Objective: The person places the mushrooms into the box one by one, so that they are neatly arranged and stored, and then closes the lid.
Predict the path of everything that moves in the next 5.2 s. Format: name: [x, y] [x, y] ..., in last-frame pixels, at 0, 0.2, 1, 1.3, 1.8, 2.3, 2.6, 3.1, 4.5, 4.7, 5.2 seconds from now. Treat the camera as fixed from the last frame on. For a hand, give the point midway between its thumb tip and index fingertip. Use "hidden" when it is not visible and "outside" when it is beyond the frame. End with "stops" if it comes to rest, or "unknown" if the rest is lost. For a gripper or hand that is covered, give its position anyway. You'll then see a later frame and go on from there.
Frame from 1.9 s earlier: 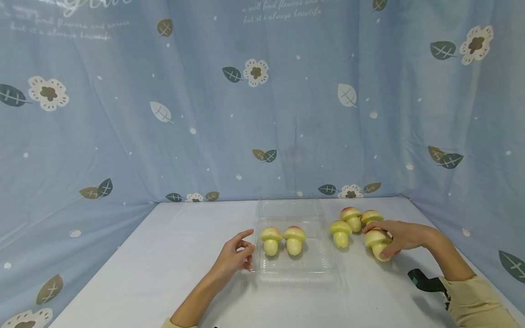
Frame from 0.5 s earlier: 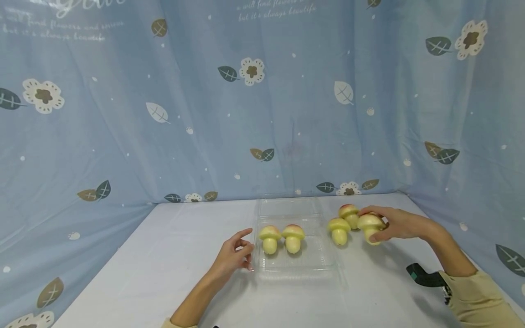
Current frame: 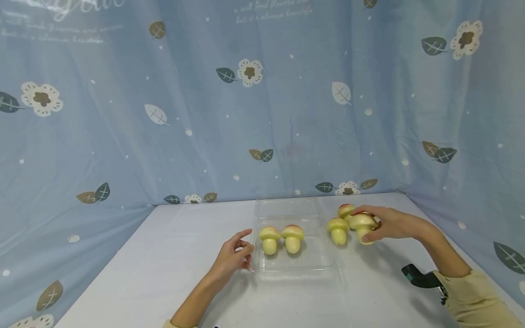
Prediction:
yellow toy mushroom: [363, 227] [359, 227] [336, 223] [328, 223] [317, 227] [312, 233] [312, 233] [311, 232] [310, 237] stops
right hand: [358, 228] [353, 229] [331, 226] [321, 227] [309, 232] [304, 235] [302, 231] [302, 229] [306, 230] [308, 231] [311, 226]

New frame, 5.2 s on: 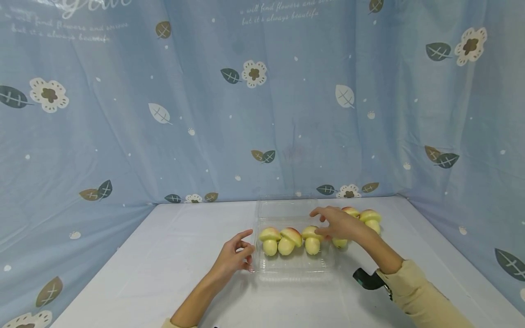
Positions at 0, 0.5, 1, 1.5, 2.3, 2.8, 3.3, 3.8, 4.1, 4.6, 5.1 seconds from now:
yellow toy mushroom: [340, 240] [340, 240] [340, 240] [337, 234] [337, 233] [337, 233] [337, 233] [337, 232] [339, 227] [339, 220] [336, 217]
right hand: [312, 228] [325, 220] [333, 225] [333, 231] [333, 235] [332, 235] [333, 236] [333, 235] [335, 231] [335, 223] [331, 220]

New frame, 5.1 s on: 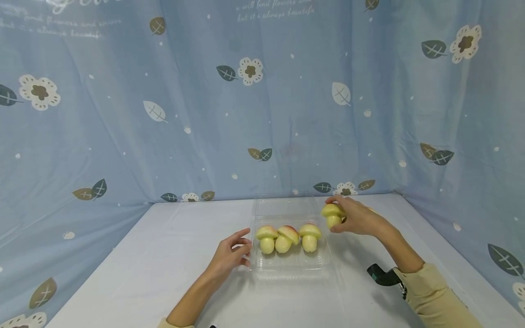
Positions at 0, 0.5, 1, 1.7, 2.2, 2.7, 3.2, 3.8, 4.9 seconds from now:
yellow toy mushroom: [333, 215] [325, 217] [318, 221] [295, 229] [278, 240] [271, 247] [264, 251] [264, 256] [266, 257]
right hand: [328, 217] [320, 220] [313, 224] [290, 232] [273, 244] [265, 251] [261, 254] [264, 254] [277, 246]

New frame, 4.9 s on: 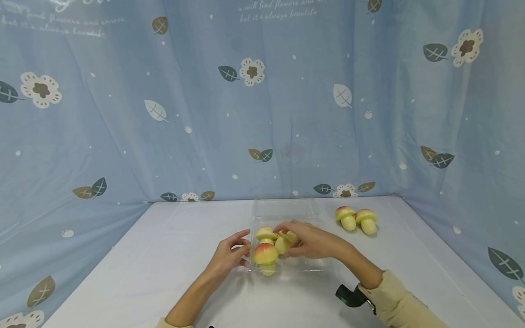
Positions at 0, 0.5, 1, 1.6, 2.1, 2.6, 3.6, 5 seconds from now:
right hand: [278, 247] [298, 224] [322, 217] [343, 208] [356, 207] [364, 210] [364, 220] [367, 221]

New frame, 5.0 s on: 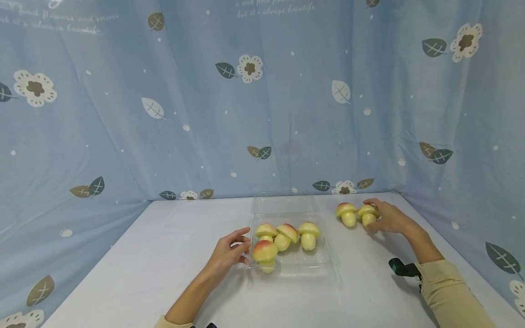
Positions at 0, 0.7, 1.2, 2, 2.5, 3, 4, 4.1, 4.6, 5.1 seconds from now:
yellow toy mushroom: [367, 216] [369, 211] [364, 206] [355, 205] [344, 207] [334, 210] [315, 220] [312, 225] [304, 234] [295, 243]
right hand: [366, 218] [366, 212] [362, 206] [351, 206] [341, 208] [331, 214] [312, 225] [309, 228] [299, 238] [290, 246]

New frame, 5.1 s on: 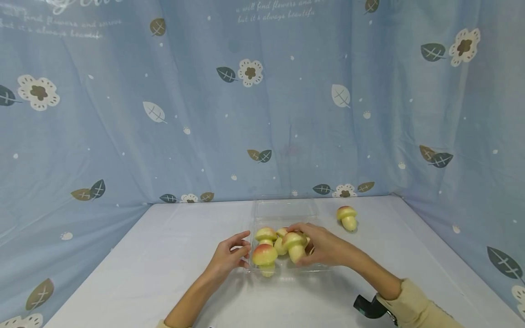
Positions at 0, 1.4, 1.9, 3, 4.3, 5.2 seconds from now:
yellow toy mushroom: [294, 246] [289, 250] [290, 252] [294, 258] stops
right hand: [290, 249] [288, 253] [290, 254] [297, 250] [330, 216] [346, 212]

